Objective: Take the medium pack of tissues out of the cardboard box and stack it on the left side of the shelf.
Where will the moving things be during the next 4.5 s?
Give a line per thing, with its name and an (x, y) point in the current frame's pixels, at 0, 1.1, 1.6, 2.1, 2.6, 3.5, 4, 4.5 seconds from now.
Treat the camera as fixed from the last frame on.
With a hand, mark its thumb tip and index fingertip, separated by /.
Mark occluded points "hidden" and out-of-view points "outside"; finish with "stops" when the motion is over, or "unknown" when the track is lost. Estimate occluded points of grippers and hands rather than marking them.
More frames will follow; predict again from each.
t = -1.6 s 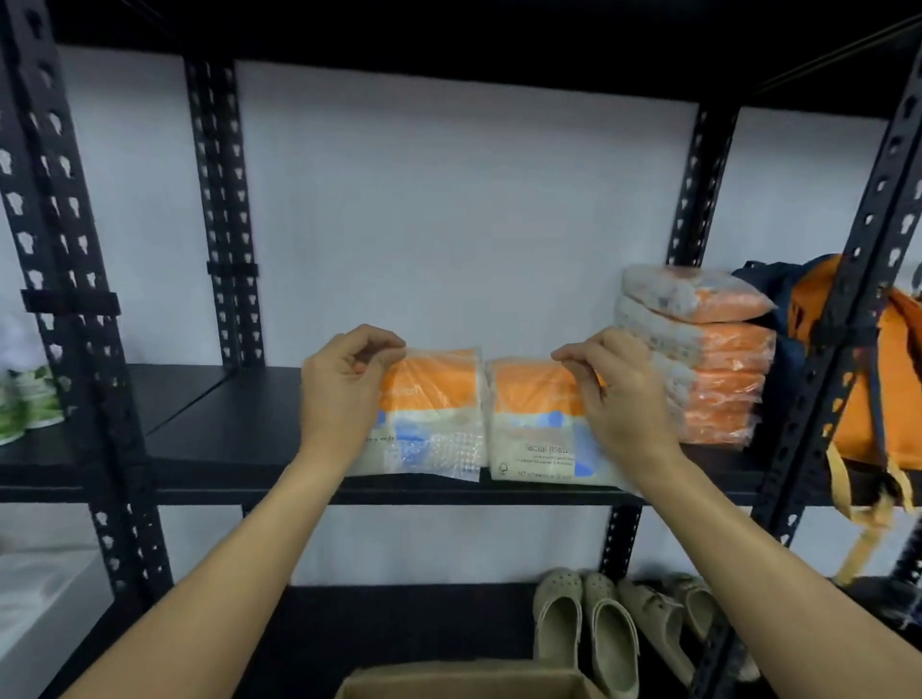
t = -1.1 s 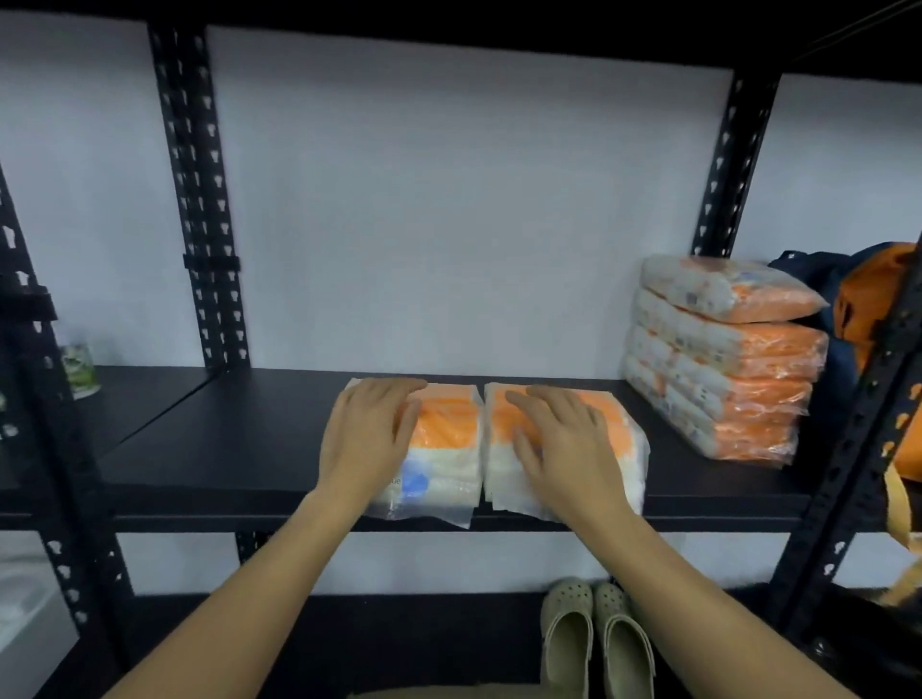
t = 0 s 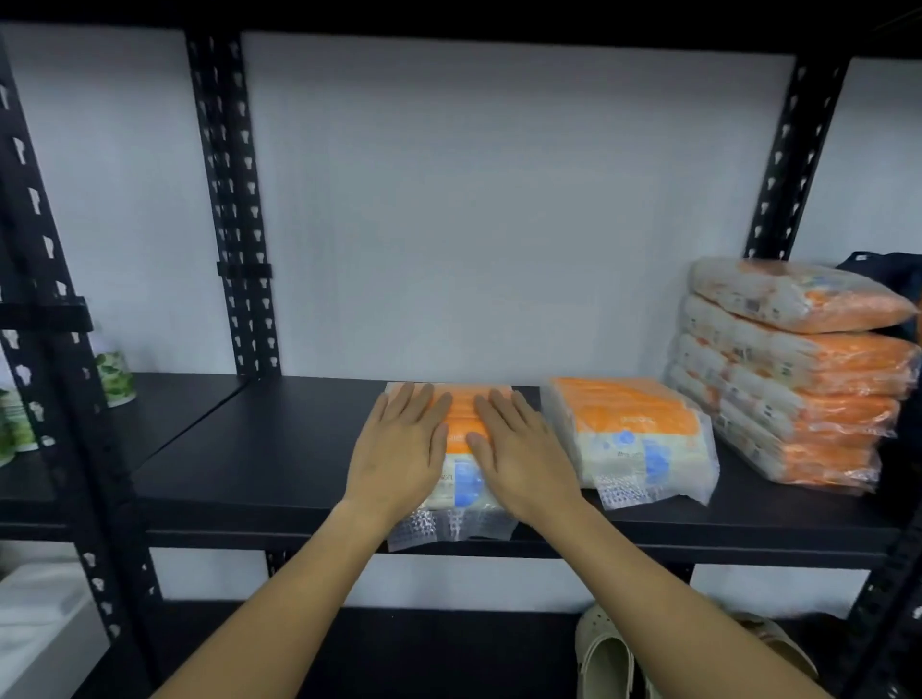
orange and white medium tissue pack: (452, 461) (443, 451) (375, 428) (292, 394) (287, 386) stops
left hand: (438, 422)/(441, 399) (423, 411)/(406, 387) (360, 390)/(335, 362) (263, 353)/(262, 344) (242, 347)/(252, 338) (239, 339)/(233, 335) (374, 352)/(367, 336) (564, 380)/(554, 358)
right hand: (474, 430)/(483, 394) (456, 425)/(482, 398) (384, 407)/(408, 377) (297, 372)/(323, 357) (288, 366)/(315, 355) (307, 359)/(343, 341) (452, 369)/(464, 353) (643, 387)/(656, 373)

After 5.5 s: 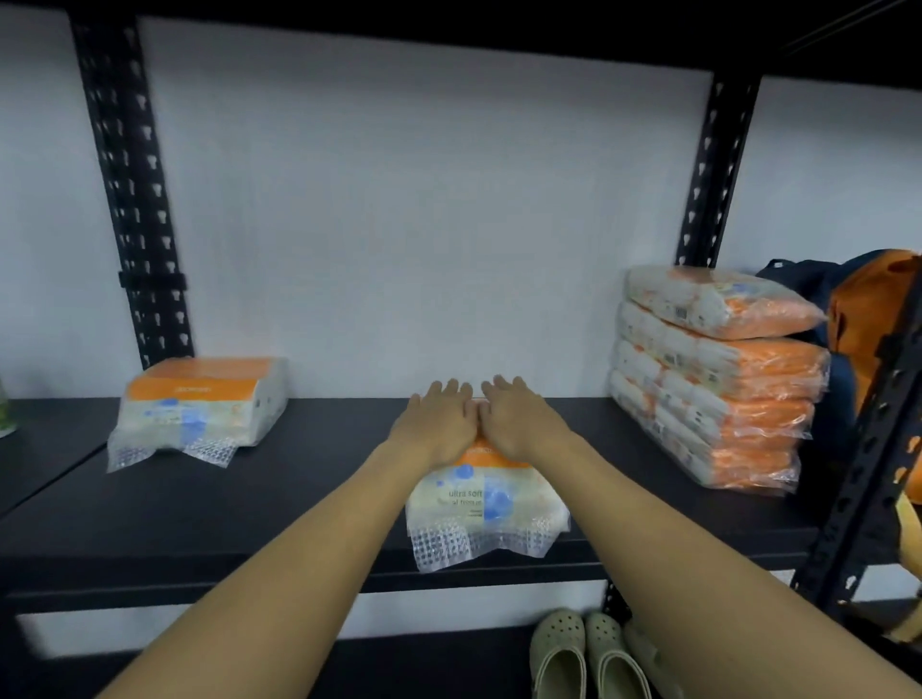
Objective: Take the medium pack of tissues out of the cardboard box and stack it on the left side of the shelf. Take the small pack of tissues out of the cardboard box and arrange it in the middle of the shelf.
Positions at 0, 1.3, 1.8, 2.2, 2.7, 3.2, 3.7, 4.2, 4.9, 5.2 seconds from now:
orange and white medium tissue pack: (486, 490) (490, 486) (472, 485) (358, 397) (239, 350) (221, 362) (207, 362) (202, 360) (193, 350) (193, 350)
left hand: (469, 400)/(467, 382) (476, 463)/(450, 415) (447, 460)/(422, 401) (301, 358)/(257, 295) (168, 293)/(165, 274) (131, 300)/(164, 316) (123, 305)/(156, 311) (108, 317)/(144, 335) (175, 369)/(183, 342) (273, 428)/(274, 394)
right hand: (482, 399)/(488, 394) (495, 458)/(512, 414) (467, 450)/(497, 392) (330, 358)/(359, 314) (204, 318)/(248, 288) (188, 330)/(237, 305) (178, 332)/(230, 313) (173, 325)/(254, 313) (294, 361)/(340, 346) (382, 423)/(425, 395)

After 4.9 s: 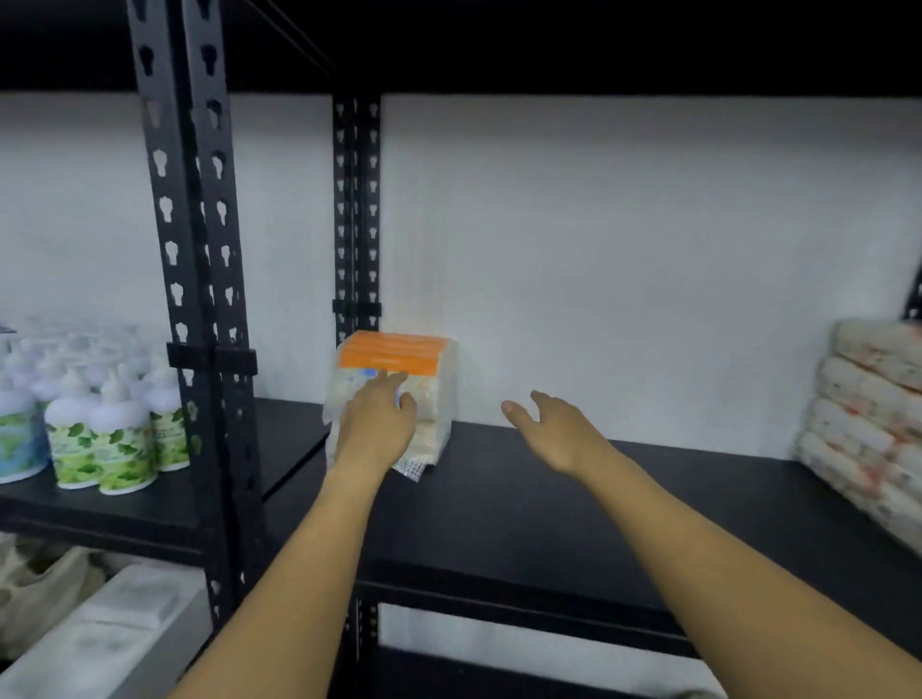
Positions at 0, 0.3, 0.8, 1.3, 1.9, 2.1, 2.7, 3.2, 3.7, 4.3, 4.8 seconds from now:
left hand: (404, 394)/(405, 370) (493, 461)/(485, 427) outside/(645, 620) outside outside outside outside outside outside outside outside
right hand: (508, 398)/(535, 385) (605, 474)/(631, 446) outside/(761, 650) outside outside outside outside outside outside outside outside

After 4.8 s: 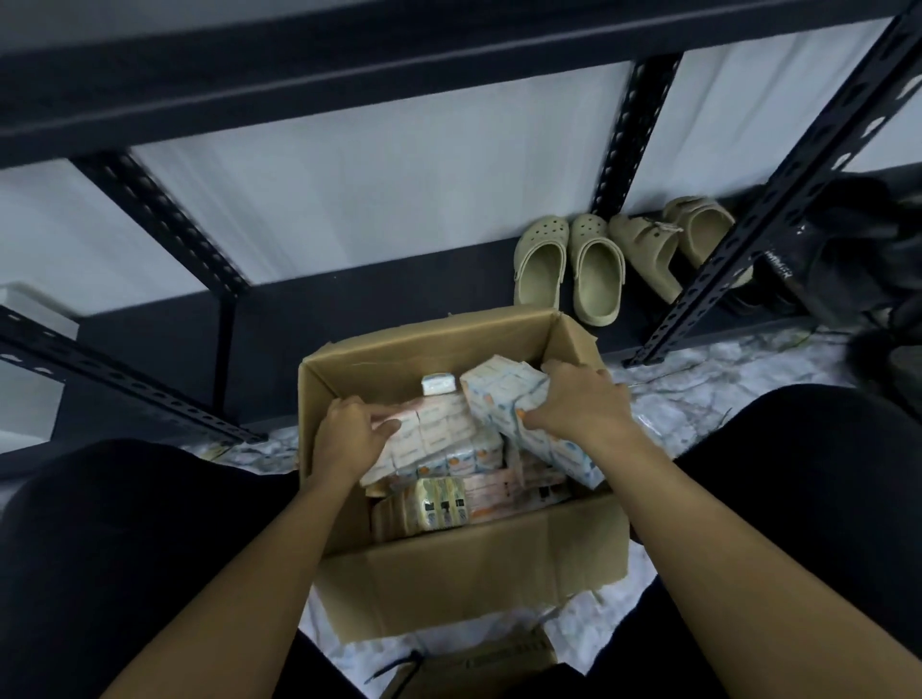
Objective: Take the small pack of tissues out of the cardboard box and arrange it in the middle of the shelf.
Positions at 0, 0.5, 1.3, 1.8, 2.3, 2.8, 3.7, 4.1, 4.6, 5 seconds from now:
blue pocket tissue multipack: (530, 418) (534, 410) outside outside outside outside outside outside outside outside
pink pocket tissue multipack: (422, 434) (401, 427) outside outside outside outside outside stops
left hand: (395, 418)/(392, 407) (377, 401)/(378, 397) outside outside outside outside outside outside outside outside
right hand: (523, 412)/(544, 375) (540, 409)/(531, 371) outside outside outside outside outside outside outside outside

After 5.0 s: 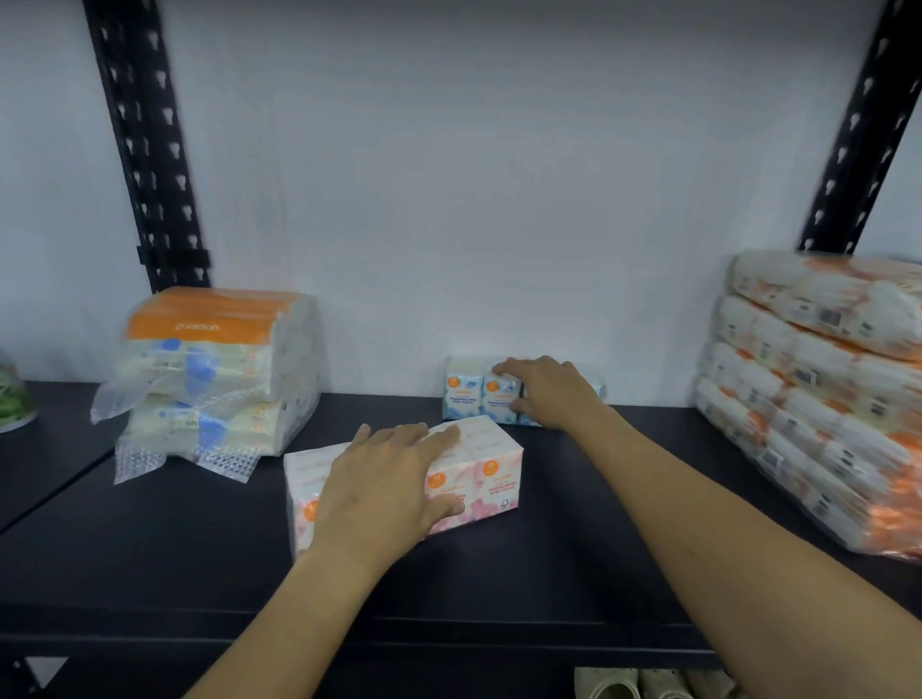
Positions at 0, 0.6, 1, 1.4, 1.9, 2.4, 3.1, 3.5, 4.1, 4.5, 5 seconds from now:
blue pocket tissue multipack: (521, 392) (487, 391) (457, 390) (446, 389) stops
pink pocket tissue multipack: (406, 483) (404, 484) (403, 481) (403, 481) (406, 487) (403, 497) (649, 463) (640, 423) (615, 402) (603, 399) (599, 400)
left hand: (469, 486)/(456, 405) (459, 495)/(454, 413) (460, 494)/(455, 411) (459, 495)/(454, 413) (440, 490)/(445, 402) (356, 489)/(361, 441) (452, 457)/(440, 406) (469, 421)/(458, 367) (461, 404)/(464, 366) (463, 404)/(464, 363) (464, 407)/(464, 371)
right hand: (512, 400)/(499, 365) (495, 387)/(484, 367) (462, 387)/(455, 366) (454, 387)/(445, 364) (498, 418)/(471, 396) (390, 506)/(383, 434) (621, 460)/(609, 407) (614, 421)/(606, 379) (594, 403)/(584, 363) (582, 402)/(569, 362) (579, 402)/(567, 360)

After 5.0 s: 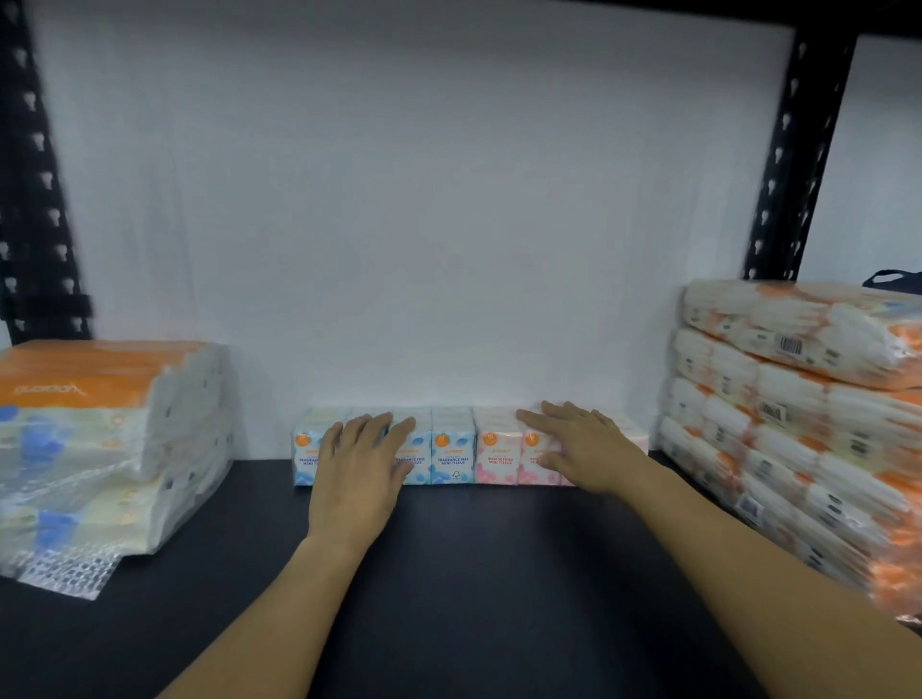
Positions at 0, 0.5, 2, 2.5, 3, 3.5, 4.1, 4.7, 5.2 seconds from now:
left hand: (404, 467)/(403, 423) (416, 467)/(410, 419) (430, 450)/(406, 391) (450, 557)/(433, 498) outside outside outside outside outside
right hand: (537, 452)/(521, 404) (540, 449)/(521, 404) (515, 451)/(519, 391) (495, 577)/(503, 488) outside outside outside outside outside

